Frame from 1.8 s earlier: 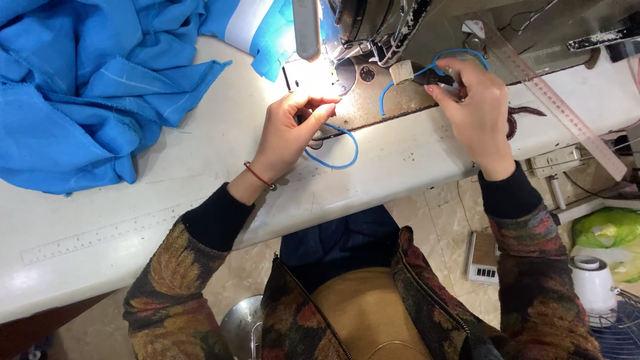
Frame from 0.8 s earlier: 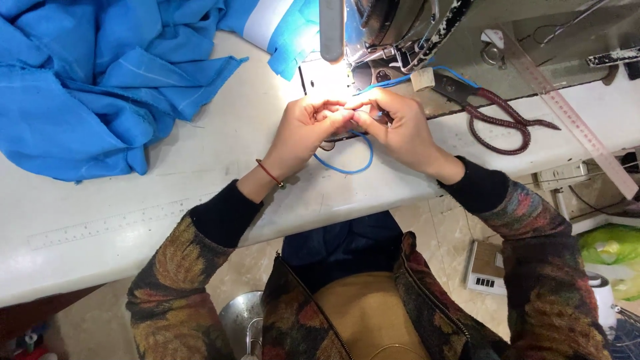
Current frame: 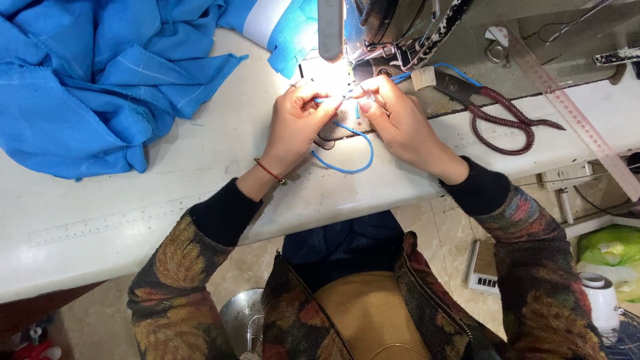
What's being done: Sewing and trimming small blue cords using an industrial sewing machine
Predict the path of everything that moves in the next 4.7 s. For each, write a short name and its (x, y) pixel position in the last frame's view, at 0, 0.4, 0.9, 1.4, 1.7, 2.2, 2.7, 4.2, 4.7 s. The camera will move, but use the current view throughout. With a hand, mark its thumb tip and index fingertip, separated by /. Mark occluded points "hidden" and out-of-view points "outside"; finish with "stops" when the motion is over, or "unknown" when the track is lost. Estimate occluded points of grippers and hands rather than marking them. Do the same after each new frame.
blue fabric cord: (367, 141) (344, 127) (343, 127) (343, 127) (342, 128) (342, 128) (344, 128) (365, 137) (366, 137)
small metal thread snips: (380, 106) (363, 112) (365, 111) (367, 110) stops
right hand: (366, 97)/(362, 99) (360, 111)/(350, 95) (357, 110)/(350, 93) (359, 107)/(351, 89) (357, 110)/(349, 91) (359, 108)/(349, 90) (360, 108)/(350, 90) (352, 106)/(359, 108) (354, 107)/(363, 110)

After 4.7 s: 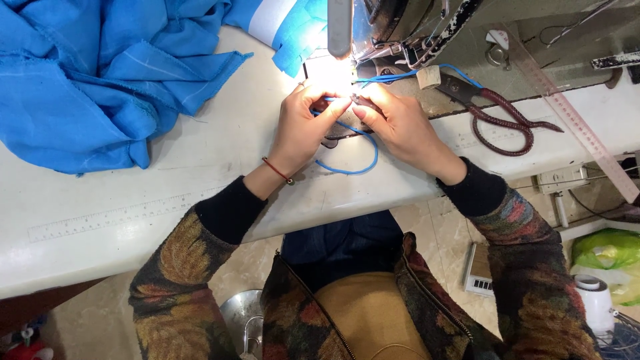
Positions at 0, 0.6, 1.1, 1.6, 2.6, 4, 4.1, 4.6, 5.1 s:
small metal thread snips: (368, 104) (387, 104) (380, 116) (384, 113) (381, 118) (385, 113) (392, 109) (390, 111) (387, 112)
left hand: (348, 100)/(341, 98) (351, 99)/(345, 106) (347, 99)/(347, 115) (348, 101)/(345, 119) (351, 102)/(344, 116) (353, 108)/(350, 108) stops
right hand: (356, 105)/(365, 109) (361, 105)/(366, 93) (361, 103)/(369, 112) (370, 96)/(378, 108) (362, 101)/(365, 104) (365, 98)/(369, 103) (366, 97)/(368, 98) (362, 100)/(365, 97) (363, 100)/(363, 96)

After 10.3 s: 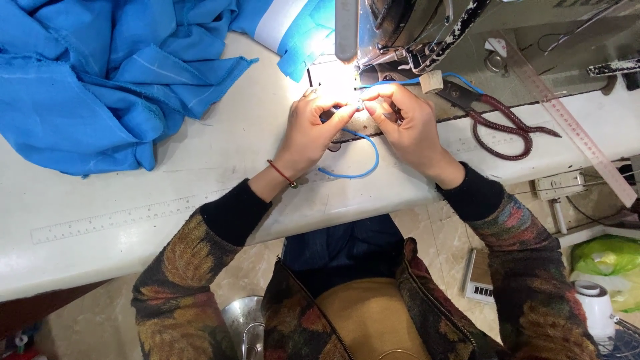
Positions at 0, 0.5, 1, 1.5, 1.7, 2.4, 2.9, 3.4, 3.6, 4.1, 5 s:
blue fabric cord: (409, 81) (409, 81) (384, 81) (370, 112) (340, 91) (279, 97) (294, 92) (291, 91) (290, 91) (291, 91) (265, 98)
small metal thread snips: (396, 113) (394, 107) (388, 98) (387, 129) (406, 116) (391, 123) (395, 110) (396, 111) (383, 106) (368, 109) (388, 114)
left hand: (355, 106)/(354, 111) (347, 103)/(342, 107) (338, 96)/(332, 101) (357, 111)/(354, 116) (313, 79)/(313, 84) (344, 104)/(333, 93) (351, 107)/(351, 105) (351, 108)/(353, 105) (346, 101)/(347, 101) (349, 106)/(349, 103) (329, 88)/(327, 92)
right hand: (367, 102)/(368, 100) (373, 103)/(373, 94) (397, 93)/(390, 76) (370, 108)/(371, 109) (389, 106)/(389, 100) (372, 123)/(372, 119) (362, 108)/(366, 98) (364, 105)/(370, 102) (371, 114)/(372, 100) (357, 109)/(365, 113) (361, 123)/(381, 114)

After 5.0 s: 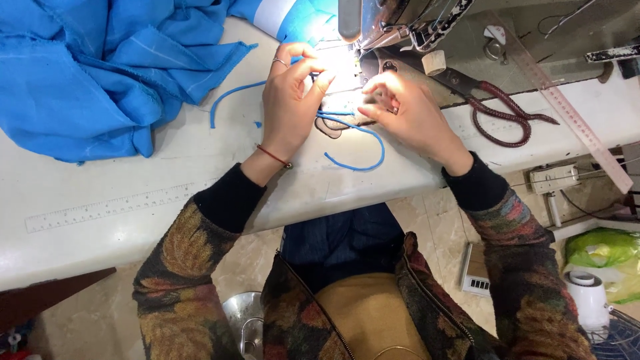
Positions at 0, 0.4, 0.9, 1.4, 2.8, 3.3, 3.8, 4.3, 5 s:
blue fabric cord: (372, 133) (372, 133) (372, 133) (372, 133) (372, 133) (372, 133) (347, 126) (387, 147) (383, 144)
blue fabric cord: (266, 82) (279, 75) (286, 76) (288, 78) (292, 82) (305, 80) (296, 77) (271, 78) (271, 77)
small metal thread snips: (388, 102) (368, 104) (362, 94) (365, 96) (372, 103) (377, 94) (354, 125) (384, 98) (368, 93)
left hand: (329, 75)/(327, 79) (343, 98)/(345, 92) (346, 93)/(349, 93) (347, 92)/(350, 91) (316, 69)/(317, 70) (327, 75)/(324, 79) (309, 64)/(316, 50) (340, 80)/(348, 80) (344, 84)/(348, 88)
right hand: (361, 111)/(381, 101) (357, 107)/(370, 105) (360, 96)/(361, 94) (359, 98)/(366, 105) (362, 99)/(386, 107) (367, 89)/(387, 103) (352, 124)/(353, 120) (359, 94)/(372, 95) (360, 96)/(361, 93)

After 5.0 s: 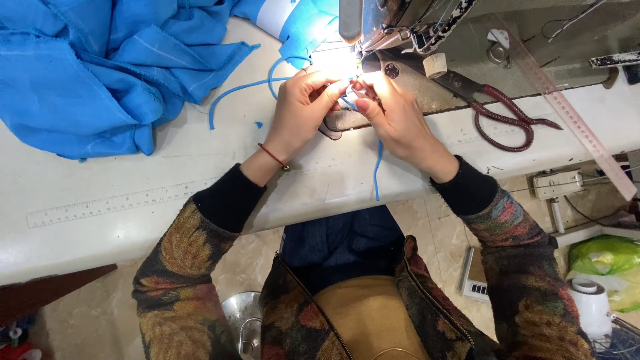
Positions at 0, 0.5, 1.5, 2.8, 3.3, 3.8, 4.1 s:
blue fabric cord: (380, 145) (380, 144) (371, 131) (385, 149) (382, 148) (381, 137) (377, 135)
small metal thread snips: (368, 94) (366, 97) (390, 93) (377, 103) (374, 107) (386, 98) (386, 96)
left hand: (345, 85)/(348, 88) (346, 89)/(350, 84) (338, 79)/(332, 84) (334, 81)/(328, 72) (340, 90)/(330, 80) (344, 93)/(346, 85) (347, 96)/(352, 91)
right hand: (360, 96)/(361, 93) (355, 99)/(368, 103) (369, 89)/(380, 91) (350, 102)/(360, 104) (344, 109)/(354, 110) (354, 92)/(366, 98) (355, 92)/(370, 96)

